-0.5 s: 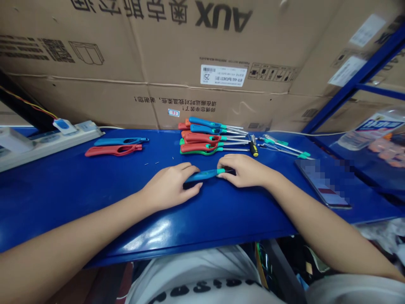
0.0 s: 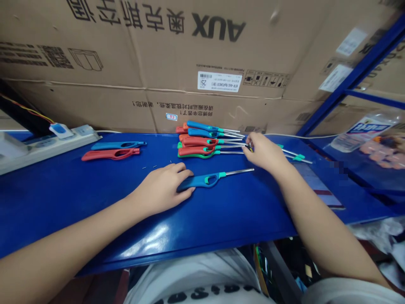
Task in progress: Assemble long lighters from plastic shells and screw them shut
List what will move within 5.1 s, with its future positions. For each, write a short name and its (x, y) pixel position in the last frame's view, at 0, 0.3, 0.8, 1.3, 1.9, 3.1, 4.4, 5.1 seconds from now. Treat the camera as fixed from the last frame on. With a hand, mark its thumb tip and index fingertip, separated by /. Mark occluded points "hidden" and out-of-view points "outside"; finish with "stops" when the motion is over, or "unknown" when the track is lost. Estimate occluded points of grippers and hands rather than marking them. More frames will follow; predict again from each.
blue long lighter with metal nozzle: (211, 179) (211, 179) (221, 183) (207, 187) (230, 187) (234, 192) (228, 193) (223, 195)
black and yellow screwdriver: (249, 144) (251, 145) (225, 137) (193, 171) (227, 151) (235, 155) (218, 160) (218, 167)
small silver screw: (171, 160) (171, 160) (171, 160) (170, 164) (197, 172) (208, 188) (206, 199) hidden
left hand: (193, 188)/(192, 177) (192, 188)/(192, 178) (194, 195)/(197, 189) (197, 196)/(199, 189) (206, 196)/(212, 184) (208, 198)/(208, 180) (212, 206)/(211, 188) (208, 208)/(214, 192)
right hand: (242, 149)/(245, 145) (250, 152)/(253, 144) (234, 141)/(230, 134) (202, 177)/(196, 166) (238, 134)/(231, 144) (241, 137)/(236, 148) (206, 172)/(212, 141) (205, 180)/(212, 149)

